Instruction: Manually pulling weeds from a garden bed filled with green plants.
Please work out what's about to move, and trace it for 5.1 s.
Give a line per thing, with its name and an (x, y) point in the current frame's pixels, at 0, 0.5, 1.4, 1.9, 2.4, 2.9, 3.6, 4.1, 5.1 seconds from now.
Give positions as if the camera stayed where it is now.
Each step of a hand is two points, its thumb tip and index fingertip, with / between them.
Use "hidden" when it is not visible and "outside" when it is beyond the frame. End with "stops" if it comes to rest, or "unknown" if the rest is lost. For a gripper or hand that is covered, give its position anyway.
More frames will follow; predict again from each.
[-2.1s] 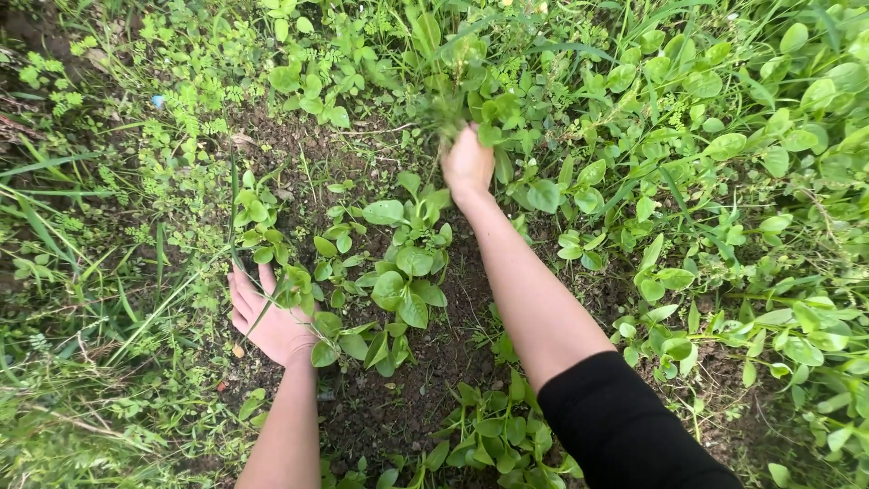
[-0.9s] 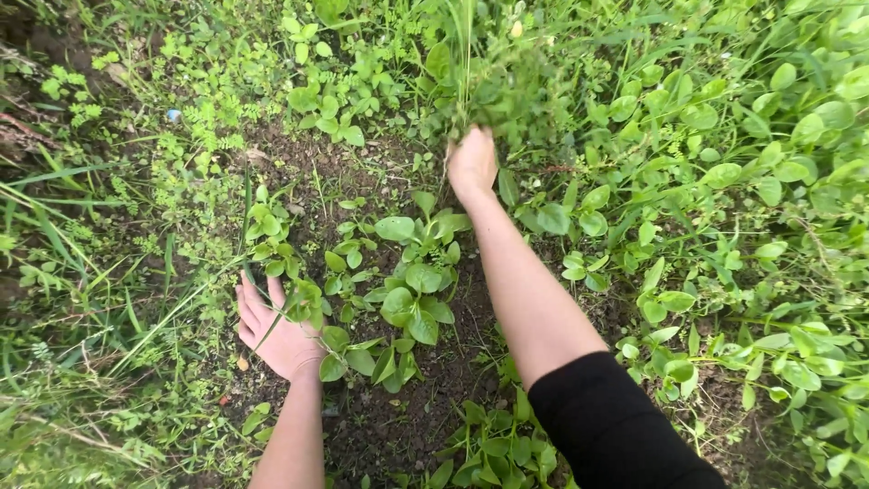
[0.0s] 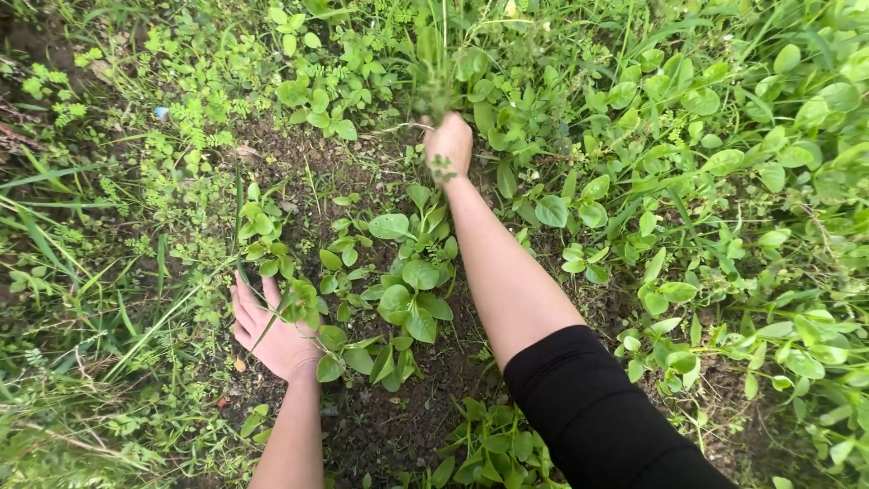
bunch of long grass and weeds: (439, 90) (533, 143) (471, 147) (470, 145) (421, 135) (101, 265) hidden hidden hidden
left hand: (296, 289)/(264, 273) (289, 288)/(261, 273) (290, 287)/(263, 275) (291, 286)/(264, 273) (288, 289)/(260, 275) (298, 286)/(264, 273) (302, 282)/(267, 268) (311, 287)/(267, 267) (308, 306)/(267, 273)
right hand: (423, 122)/(427, 127) (481, 184)/(493, 178) (446, 191)/(453, 182) (443, 160)/(458, 173) (409, 177)/(427, 184) (80, 355)/(140, 340) (542, 254)/(536, 246) (550, 237)/(551, 211) (534, 175)/(539, 178)

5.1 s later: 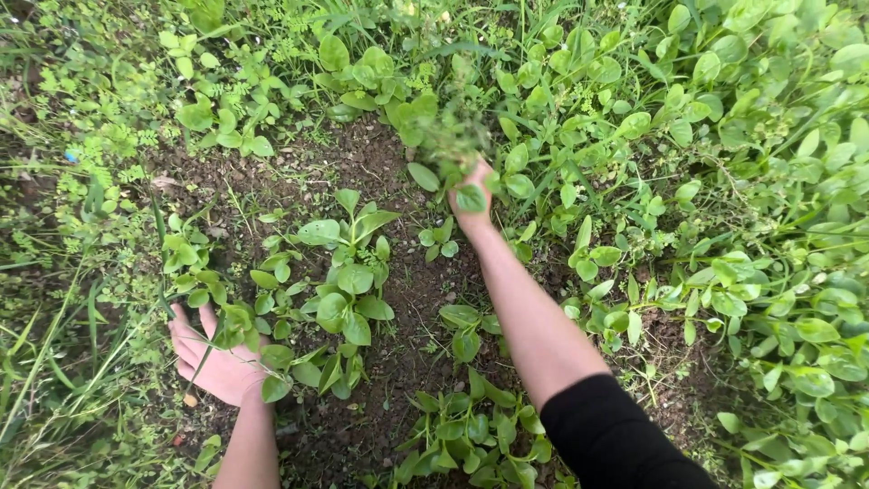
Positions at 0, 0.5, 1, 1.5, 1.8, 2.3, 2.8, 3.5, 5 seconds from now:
bunch of weeds with small pale flowers: (455, 136) (454, 109) (489, 134) (469, 80) (534, 99) (453, 66) (435, 37) (409, 45) (474, 90)
left hand: (256, 328)/(205, 301) (233, 312)/(201, 300) (255, 320)/(205, 306) (234, 314)/(206, 305) (246, 314)/(206, 305) (249, 319)/(210, 310) (263, 349)/(211, 313) (257, 354)/(209, 317) (249, 329)/(204, 309)
right hand: (454, 162)/(460, 164) (416, 160)/(433, 153) (446, 157)/(453, 162) (479, 125)/(473, 119) (491, 97)/(521, 93) (449, 114)/(455, 108) (443, 94)/(437, 80) (443, 94)/(439, 80) (480, 138)/(472, 133)

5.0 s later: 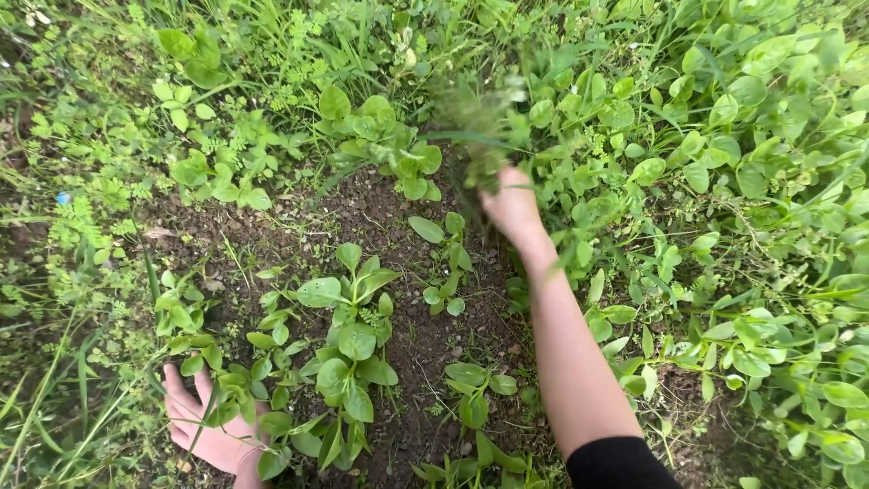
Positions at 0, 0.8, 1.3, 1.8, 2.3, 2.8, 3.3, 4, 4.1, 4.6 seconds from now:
bunch of weeds with small pale flowers: (478, 136) (476, 144) (487, 213) hidden hidden hidden hidden hidden hidden hidden
left hand: (245, 382)/(197, 364) (243, 388)/(209, 375) (236, 370)/(195, 360) (178, 392)/(167, 374) (367, 379)/(351, 366) outside/(169, 453) (190, 444)/(208, 451) (400, 455)/(396, 473) (411, 452)/(404, 472) (456, 430)/(448, 377)
right hand: (484, 184)/(475, 179) (478, 186)/(483, 192) (386, 307)/(410, 286) outside (373, 381)/(372, 366) (434, 343)/(432, 352) (405, 363)/(412, 372) (381, 391)/(378, 360) (380, 374)/(375, 363) (515, 410)/(501, 381)

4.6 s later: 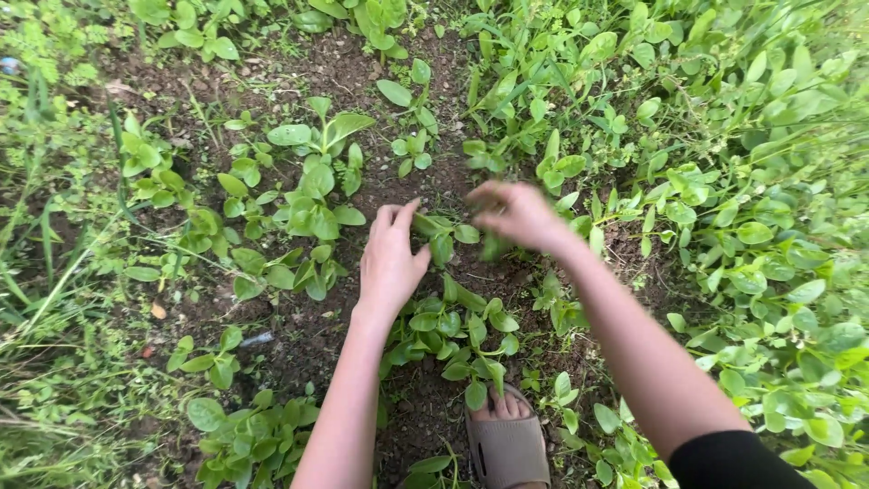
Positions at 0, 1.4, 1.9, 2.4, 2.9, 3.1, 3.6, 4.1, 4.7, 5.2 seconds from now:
bunch of leafy green weeds: hidden hidden (656, 179) (590, 166) (588, 158) (608, 141) (585, 127) (602, 117) (627, 117) (584, 104)
left hand: (424, 252)/(416, 207) (421, 242)/(435, 186) (419, 230)/(412, 201) (413, 228)/(403, 200) (414, 226)/(404, 197) (411, 225)/(400, 197) (417, 223)/(396, 193) stops
right hand: (477, 233)/(465, 212) (517, 167)/(520, 164) (655, 179)/(652, 174) (592, 177)/(583, 184) (575, 164)/(579, 167) (625, 170)/(611, 174) (589, 154)/(568, 121) (576, 132)/(578, 115) (595, 116)/(601, 110) (570, 117)/(578, 124)

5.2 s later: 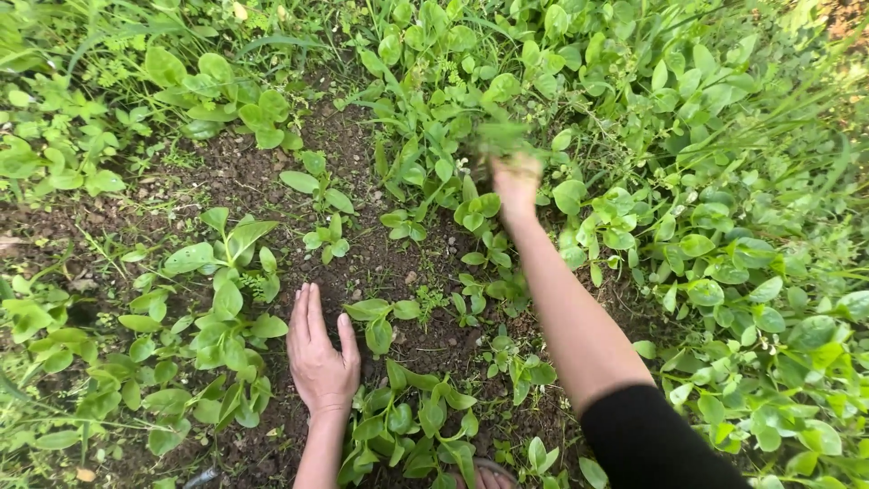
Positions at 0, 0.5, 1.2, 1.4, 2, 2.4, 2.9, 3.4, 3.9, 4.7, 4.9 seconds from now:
bunch of leafy green weeds: (502, 140) (414, 140) (545, 152) (502, 135) (425, 142) (534, 191) (446, 195) (441, 124) (494, 116) (463, 78) (523, 94)
right hand: (491, 155)/(502, 159) (421, 187)/(431, 182) (518, 138)/(542, 146) (482, 167)/(479, 146) (426, 190)/(418, 168) (470, 234)/(488, 213) (420, 228)/(428, 217) (447, 163)/(449, 152) (472, 117)/(476, 138) (457, 106)/(469, 116) (487, 82)/(497, 120)

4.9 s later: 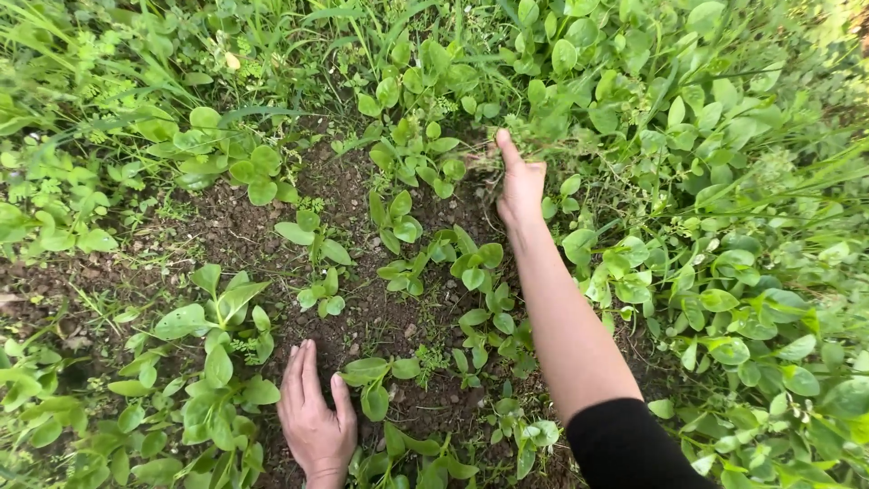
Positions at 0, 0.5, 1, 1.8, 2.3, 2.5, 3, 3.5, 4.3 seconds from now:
bunch of leafy green weeds: (530, 141) (443, 101) (517, 136) (411, 136) (460, 100) (434, 91) (449, 94) (422, 93) (401, 88)
right hand: (491, 129)/(502, 167) (450, 120)/(461, 124) (498, 120)/(498, 127) (422, 169)/(420, 170) (465, 134)/(461, 102) (443, 142)/(432, 102) (429, 134)/(422, 120) (411, 106)/(420, 113) (415, 133)/(395, 121)

